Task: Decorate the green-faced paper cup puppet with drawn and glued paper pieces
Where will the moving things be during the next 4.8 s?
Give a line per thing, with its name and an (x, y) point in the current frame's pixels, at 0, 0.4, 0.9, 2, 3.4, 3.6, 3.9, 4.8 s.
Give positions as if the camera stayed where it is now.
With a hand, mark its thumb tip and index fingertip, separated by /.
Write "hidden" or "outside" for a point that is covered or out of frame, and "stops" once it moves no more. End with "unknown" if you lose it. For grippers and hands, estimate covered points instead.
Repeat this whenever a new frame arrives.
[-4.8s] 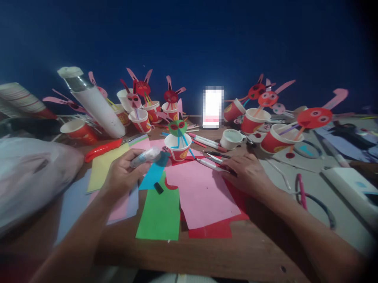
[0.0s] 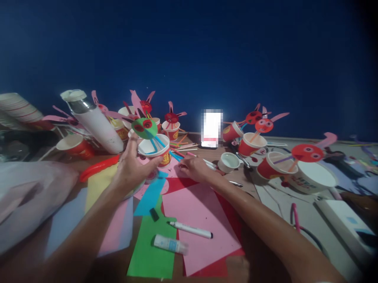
green-faced paper cup puppet: (153, 145) (154, 145) (156, 147) (171, 158) (179, 172) stops
white marker with black tip: (192, 230) (192, 230) (192, 230) (192, 230) (192, 230) (192, 230) (192, 230) (178, 225)
small pink paper circle: hidden hidden hidden hidden (200, 202) (192, 200) (191, 200) hidden
left hand: (160, 157)/(148, 141) (161, 157)/(151, 141) (162, 158)/(152, 143) (174, 169)/(165, 151) (176, 210)/(181, 213) (190, 208)/(192, 199) (188, 207)/(191, 204) (165, 192)/(165, 191)
right hand: (181, 166)/(181, 166) (180, 165)/(182, 167) (179, 167)/(181, 168) (200, 173)/(199, 173) (206, 206)/(201, 202) (201, 206)/(196, 196) (194, 205)/(190, 194) (177, 253)/(179, 244)

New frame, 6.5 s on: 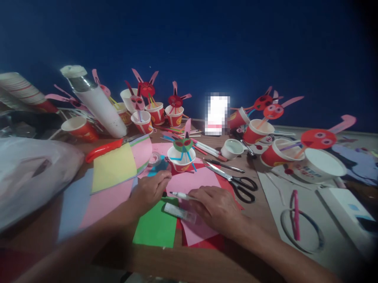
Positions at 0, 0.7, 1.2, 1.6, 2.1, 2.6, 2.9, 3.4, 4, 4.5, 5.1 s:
white glue stick: (180, 213) (180, 213) (180, 213) (180, 213) (180, 213) (177, 208) (191, 189) (203, 191) (198, 190) (209, 178) (191, 190)
white marker with black tip: (185, 197) (186, 200) (186, 203) (187, 207) (198, 187) (208, 190) stops
black marker cap: hidden (173, 196) (176, 200) (179, 204) (184, 184) stops
left hand: (166, 179)/(170, 177) (175, 181)/(179, 179) (181, 182)/(184, 181) (185, 184)/(187, 187) (168, 171)/(169, 172) (173, 176)/(174, 175) (169, 179)/(170, 177) (190, 193)/(189, 198) (183, 192)/(181, 198) (175, 192)/(179, 189) (186, 190)/(187, 183)
right hand: (191, 201)/(191, 199) (193, 202)/(190, 202) (193, 206)/(189, 205) (192, 210)/(190, 211) (202, 189)/(199, 186) (182, 213)/(184, 203) (197, 198)/(191, 194) (202, 191)/(193, 183) (205, 183)/(204, 187) (215, 182)/(211, 177) (196, 197)/(198, 189)

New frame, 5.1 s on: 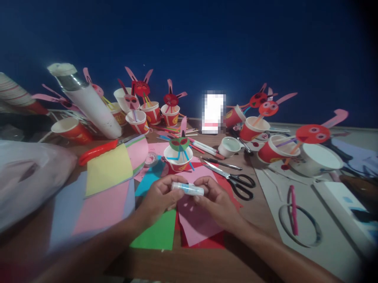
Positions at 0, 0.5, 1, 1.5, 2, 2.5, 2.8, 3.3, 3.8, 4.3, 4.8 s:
white glue stick: (188, 189) (187, 192) (186, 193) (186, 193) (186, 192) (195, 190) (216, 175) (208, 193) (201, 201) stops
left hand: (184, 189)/(185, 182) (183, 191)/(183, 187) (183, 191)/(184, 188) (183, 191)/(184, 188) (184, 192)/(184, 188) (191, 200)/(191, 184) (174, 177)/(187, 175) (169, 173)/(190, 176) (171, 175)/(193, 180) stops
right hand: (194, 197)/(196, 188) (200, 186)/(200, 218) (200, 186)/(201, 215) (200, 186)/(201, 213) (201, 187)/(201, 213) (198, 193)/(195, 185) (218, 177)/(217, 171) (208, 196)/(205, 189) (199, 206)/(198, 196) stops

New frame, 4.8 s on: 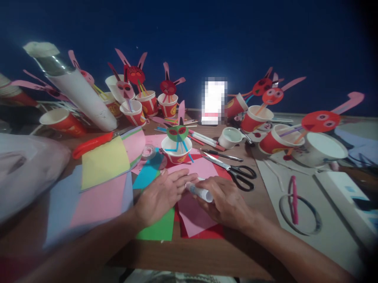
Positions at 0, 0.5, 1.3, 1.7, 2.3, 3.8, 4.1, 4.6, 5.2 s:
white glue stick: (200, 192) (201, 189) (200, 190) (200, 193) (201, 188) (204, 186) stops
small pink paper circle: hidden hidden hidden hidden hidden (186, 184) (186, 184) (188, 181) (190, 177)
left hand: (168, 167)/(193, 170) (170, 175)/(187, 164) (191, 216)/(188, 168) (182, 200)/(187, 161) (189, 215)/(186, 164) (187, 184)/(191, 185) (186, 186)/(192, 182) (188, 194)/(196, 180) (186, 187)/(192, 175)
right hand: (198, 196)/(196, 189) (199, 193)/(196, 185) (198, 195)/(195, 189) (195, 198)/(194, 189) (200, 192)/(197, 184) (201, 192)/(201, 182) (201, 192)/(199, 183) stops

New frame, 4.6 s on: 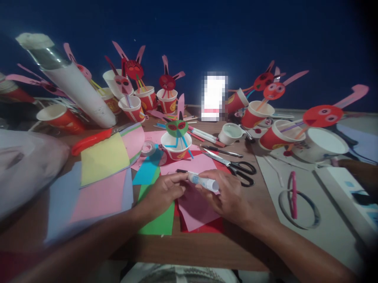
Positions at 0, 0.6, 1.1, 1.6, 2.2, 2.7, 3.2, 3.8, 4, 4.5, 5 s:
white glue stick: (204, 182) (203, 180) (205, 178) (205, 179) (201, 183) (205, 178) (205, 178) (201, 183) (201, 184) (203, 183) (209, 172)
small pink paper circle: (187, 176) (190, 172) (189, 175) (190, 176) (189, 173) (188, 173) (190, 175) (189, 173) (189, 173) (186, 175) (177, 168)
left hand: (188, 190)/(196, 176) (185, 183)/(191, 170) (188, 187)/(195, 174) (189, 190)/(198, 175) (187, 185)/(194, 172) (187, 186)/(193, 174) (190, 188)/(197, 176) (187, 186)/(195, 172) (184, 184)/(191, 171) (187, 179)/(190, 176) (176, 167)/(180, 168)
right hand: (200, 186)/(199, 177) (201, 184)/(198, 176) (203, 183)/(202, 174) (203, 183)/(201, 174) (199, 187)/(196, 177) (202, 182)/(201, 173) (204, 183)/(201, 175) (204, 186)/(196, 177) (203, 186)/(196, 177) (203, 185)/(197, 178) (208, 177)/(207, 169)

